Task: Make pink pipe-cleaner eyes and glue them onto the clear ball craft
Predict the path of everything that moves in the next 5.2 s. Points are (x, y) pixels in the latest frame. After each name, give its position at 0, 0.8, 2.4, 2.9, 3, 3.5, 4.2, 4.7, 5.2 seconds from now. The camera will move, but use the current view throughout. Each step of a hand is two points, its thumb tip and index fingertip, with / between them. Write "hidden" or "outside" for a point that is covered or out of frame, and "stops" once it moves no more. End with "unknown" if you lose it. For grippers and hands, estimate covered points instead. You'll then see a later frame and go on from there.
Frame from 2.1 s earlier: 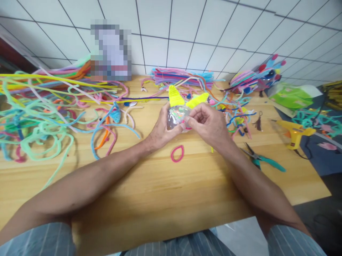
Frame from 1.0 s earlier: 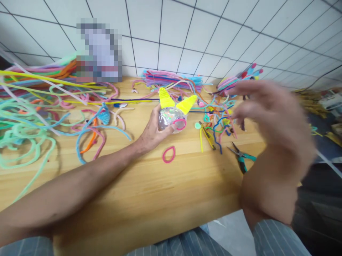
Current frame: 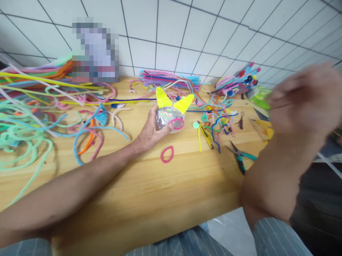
clear ball craft with yellow ears and a pink eye: (170, 117) (169, 117) (163, 116) (163, 116) (163, 116) (163, 116) (167, 114) (173, 124) (173, 126)
left hand: (173, 127)/(164, 103) (175, 128)/(164, 104) (199, 183)/(207, 141) (206, 161)/(180, 169) (214, 172)/(201, 164) (158, 154)/(153, 149) (164, 113)/(159, 103) (172, 139)/(161, 111) (175, 140)/(167, 115)
right hand: (272, 75)/(264, 91) (176, 120)/(181, 125) (176, 158)/(171, 161) (181, 210)/(168, 196) (181, 185)/(174, 185) (184, 168)/(173, 165) (176, 113)/(175, 110) (186, 131)/(186, 119) (185, 133)/(182, 123)

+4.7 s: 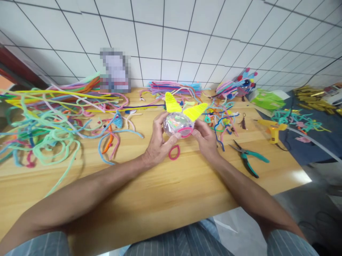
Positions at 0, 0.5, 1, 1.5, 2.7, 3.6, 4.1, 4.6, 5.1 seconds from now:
left hand: (179, 136)/(168, 113) (181, 137)/(173, 116) (183, 140)/(176, 119) (183, 140)/(175, 119) (183, 141)/(176, 120) (182, 140)/(176, 117) (181, 140)/(173, 116) (178, 138)/(169, 114) (180, 140)/(172, 116)
right hand: (190, 129)/(190, 120) (190, 130)/(187, 124) (184, 134)/(186, 124) (183, 133)/(187, 126) (182, 135)/(186, 127) (183, 133)/(186, 127) (186, 131)/(187, 130) (179, 138)/(185, 129) (185, 135)/(185, 129)

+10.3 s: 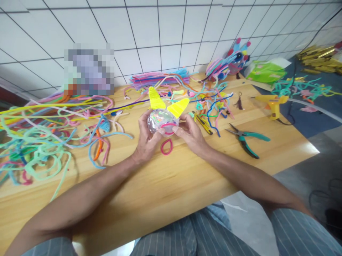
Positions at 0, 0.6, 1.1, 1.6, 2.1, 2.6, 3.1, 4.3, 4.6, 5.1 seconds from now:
left hand: (163, 132)/(152, 112) (165, 134)/(153, 112) (166, 134)/(154, 113) (165, 133)/(154, 113) (154, 120)/(152, 112) (156, 125)/(153, 112) (158, 128)/(153, 113) (172, 136)/(156, 114) stops

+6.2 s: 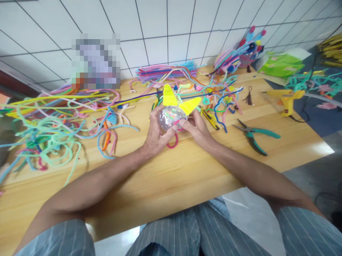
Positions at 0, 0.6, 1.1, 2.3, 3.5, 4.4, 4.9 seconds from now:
left hand: (177, 129)/(164, 108) (176, 128)/(165, 107) (178, 130)/(166, 109) (176, 128)/(164, 108) (172, 124)/(161, 107) stops

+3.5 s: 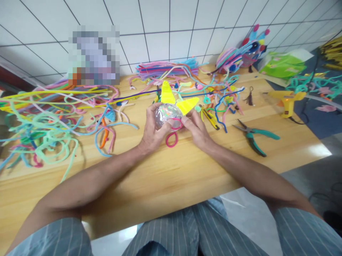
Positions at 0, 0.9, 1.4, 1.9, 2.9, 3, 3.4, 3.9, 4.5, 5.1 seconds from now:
left hand: (172, 123)/(162, 105) (171, 122)/(160, 105) (173, 124)/(160, 106) (175, 126)/(162, 106) (179, 130)/(163, 106) (179, 131)/(164, 106) (179, 131)/(165, 105) (181, 134)/(164, 105) (177, 130)/(164, 106) (175, 127)/(164, 107)

